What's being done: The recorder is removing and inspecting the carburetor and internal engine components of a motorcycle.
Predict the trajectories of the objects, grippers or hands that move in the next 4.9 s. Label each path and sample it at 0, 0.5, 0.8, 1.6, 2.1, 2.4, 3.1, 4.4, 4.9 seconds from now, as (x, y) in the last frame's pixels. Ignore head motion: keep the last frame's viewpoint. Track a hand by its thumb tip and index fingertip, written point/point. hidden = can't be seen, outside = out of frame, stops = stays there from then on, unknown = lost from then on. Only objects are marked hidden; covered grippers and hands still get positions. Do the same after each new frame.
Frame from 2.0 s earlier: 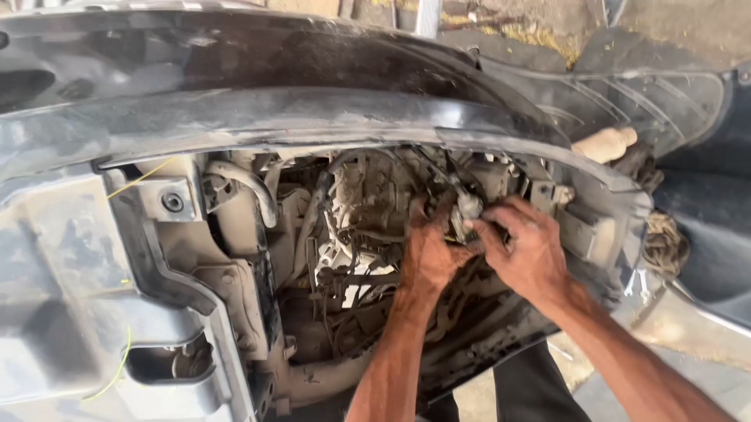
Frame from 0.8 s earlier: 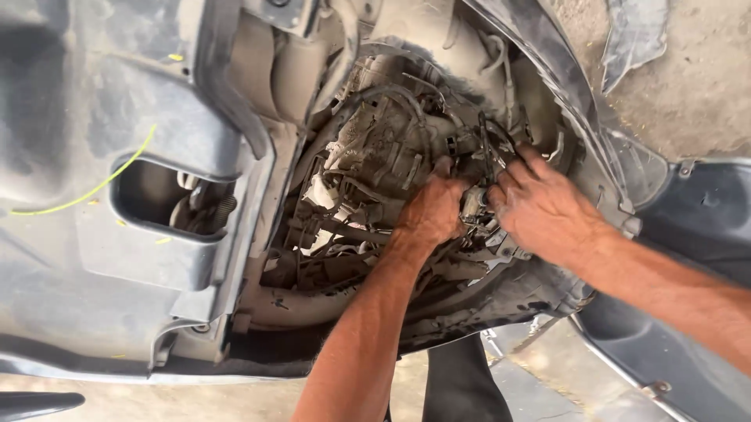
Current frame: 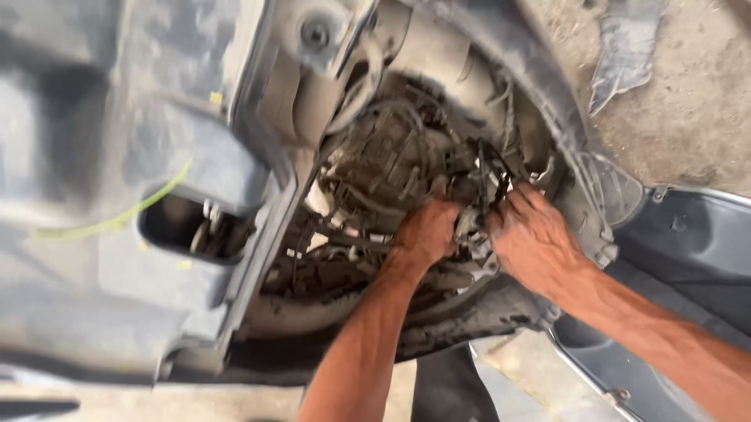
dusty metal carburetor: (469, 223) (474, 215) (467, 219) (471, 259) (473, 232) (475, 204) (462, 232) (462, 223) (471, 226)
left hand: (448, 245)/(456, 219) (455, 233)/(456, 214) (463, 216)/(466, 210) (453, 222)/(454, 220) (452, 226)/(466, 202) (456, 257)/(462, 232) (452, 243)/(452, 233) (446, 249)/(454, 210) (469, 229)/(472, 195)
right hand: (505, 237)/(505, 221) (511, 232)/(508, 217) (508, 232)/(501, 217) (514, 249)/(505, 237) (508, 243)/(496, 229) (509, 255)/(502, 240) (498, 255)/(500, 235) (499, 247)/(488, 214) (505, 242)/(498, 217)

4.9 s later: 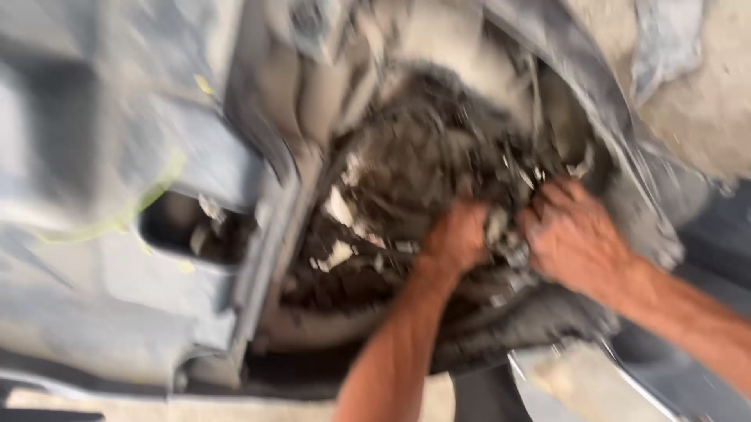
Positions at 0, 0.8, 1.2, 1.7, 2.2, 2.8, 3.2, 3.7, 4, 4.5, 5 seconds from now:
dusty metal carburetor: (500, 227) (499, 220) (504, 223) (499, 231) (498, 238) (509, 255) (509, 245) (504, 246) (497, 239) (494, 237) (501, 229)
left hand: (497, 231)/(499, 196) (481, 238)/(485, 209) (485, 245)/(496, 204) (486, 248)/(492, 214) (486, 257)/(487, 238) (505, 223)/(502, 201) (499, 213)/(499, 201) (506, 224)/(503, 199) (486, 251)/(489, 235) (491, 234)/(490, 226) (483, 261)/(495, 203)
right hand: (538, 244)/(529, 216) (535, 235)/(529, 210) (540, 233)/(533, 213) (537, 246)/(531, 222) (534, 263)/(538, 241) (551, 270)/(545, 240) (549, 266)/(547, 232) (533, 276)/(544, 230) (535, 262)/(535, 240) (537, 258)/(529, 228) (560, 248)/(597, 223)

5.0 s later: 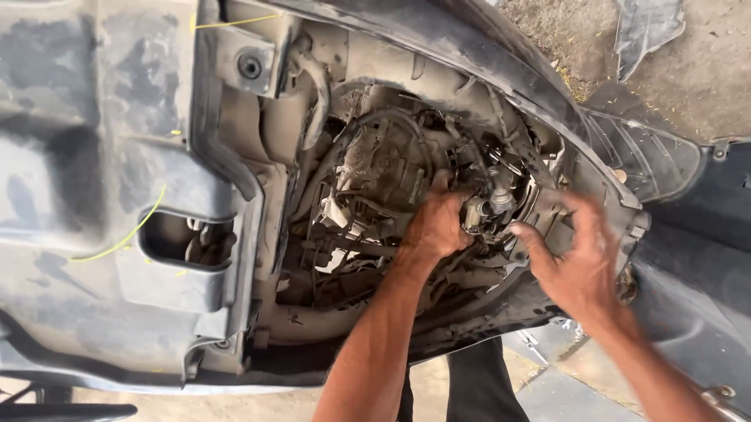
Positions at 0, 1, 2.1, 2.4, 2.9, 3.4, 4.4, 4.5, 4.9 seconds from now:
dusty metal carburetor: (481, 212) (485, 207) (477, 218) (468, 220) (465, 225) (467, 221) (456, 216) (464, 214) (468, 217)
left hand: (469, 244)/(472, 189) (511, 204)/(495, 198) (476, 243)/(462, 224) (467, 241)/(455, 232) (475, 244)/(455, 222) (468, 236)/(465, 230) (465, 222)/(451, 221) (472, 221)/(458, 216) (460, 238)/(464, 215)
right hand: (520, 224)/(552, 196) (477, 236)/(513, 216) (476, 245)/(519, 215) (474, 249)/(495, 220) (477, 260)/(500, 215) (471, 244)/(504, 213) (456, 241)/(484, 217) (463, 240)/(492, 216) (475, 240)/(507, 211)

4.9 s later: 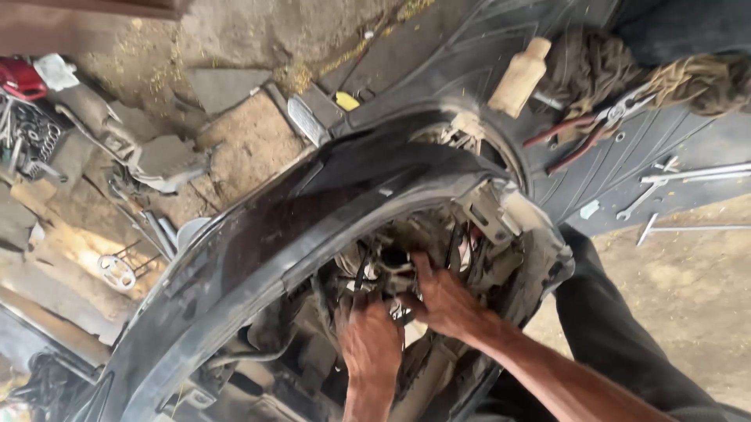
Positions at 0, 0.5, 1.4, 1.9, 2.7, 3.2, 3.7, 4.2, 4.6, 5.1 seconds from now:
left hand: (390, 310)/(380, 290) (375, 313)/(380, 290) (391, 308)/(381, 307) (385, 311)/(372, 290) (378, 308)/(377, 283) (383, 302)/(376, 293) (387, 304)/(378, 294) (386, 303)/(368, 278) (385, 303)/(372, 289) (381, 302)/(381, 291)
right hand: (408, 293)/(411, 245) (412, 273)/(427, 238) (404, 292)/(411, 239) (404, 292)/(418, 231) (406, 285)/(401, 232) (405, 289)/(408, 245) (407, 291)/(407, 238) (406, 294)/(408, 249) (402, 294)/(409, 250) (402, 289)/(410, 243)

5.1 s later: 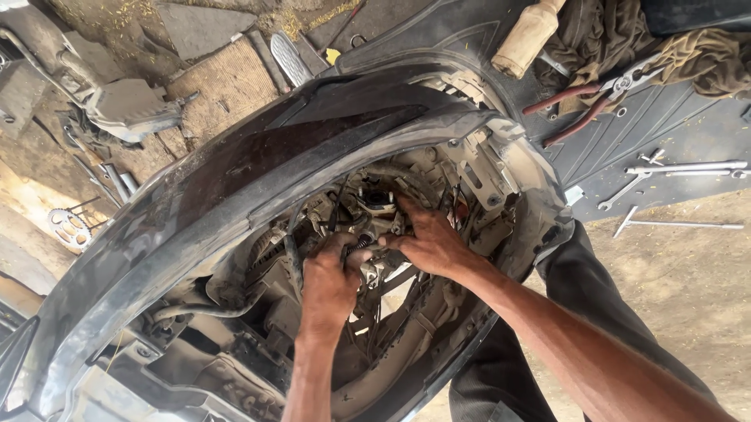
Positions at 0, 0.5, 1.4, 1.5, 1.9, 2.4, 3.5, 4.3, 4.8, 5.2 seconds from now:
dusty metal carburetor: (365, 237) (367, 229) (377, 216) (378, 218) (382, 215) (378, 214) (374, 210) (374, 217) (374, 222) (368, 212)
left hand: (360, 250)/(361, 240) (360, 235)/(361, 214) (366, 245)/(366, 225) (364, 250)/(369, 228) (369, 247)/(368, 232) (371, 238)/(367, 219) (374, 233)/(351, 207) (406, 203)/(379, 189) (386, 243)/(327, 198) (387, 226)/(335, 180)
right hand: (383, 240)/(397, 195) (366, 241)/(389, 184) (392, 225)/(403, 189) (394, 226)/(404, 181) (392, 223)/(402, 194) (395, 224)/(404, 191) (390, 215)/(390, 191) (372, 221)/(336, 217) (373, 219)/(358, 195) (381, 212)/(381, 197)

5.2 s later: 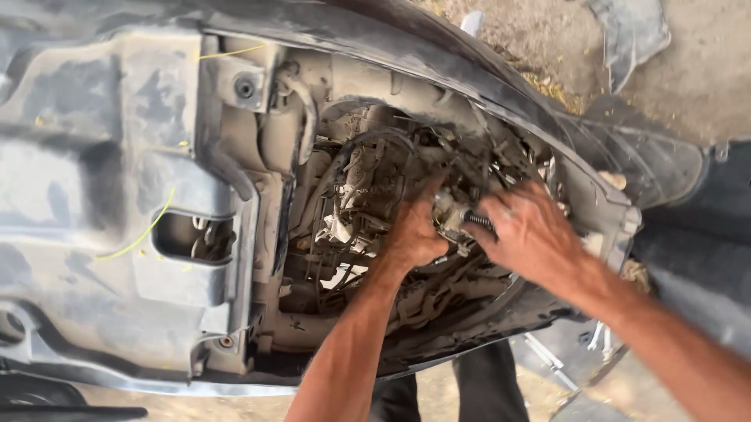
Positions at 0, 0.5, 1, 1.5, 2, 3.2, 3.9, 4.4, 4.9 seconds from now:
dusty metal carburetor: (452, 216) (460, 224) (464, 225) (462, 221) (456, 224) (464, 234) (467, 223) (469, 218) (458, 202)
left hand: (445, 240)/(449, 168) (446, 250)/(465, 197) (447, 232)/(472, 200) (454, 234)/(469, 194) (450, 220)/(460, 198) (441, 206)/(459, 180) (449, 227)/(472, 197) (460, 212)/(471, 194) (454, 236)/(477, 215)
right hand: (474, 225)/(487, 215) (481, 232)/(483, 220) (481, 234)/(485, 225) (488, 243)/(484, 237) (486, 240)/(483, 233) (486, 241)/(476, 227) (487, 228)/(479, 214) (488, 233)/(478, 218) (495, 241)/(488, 231)

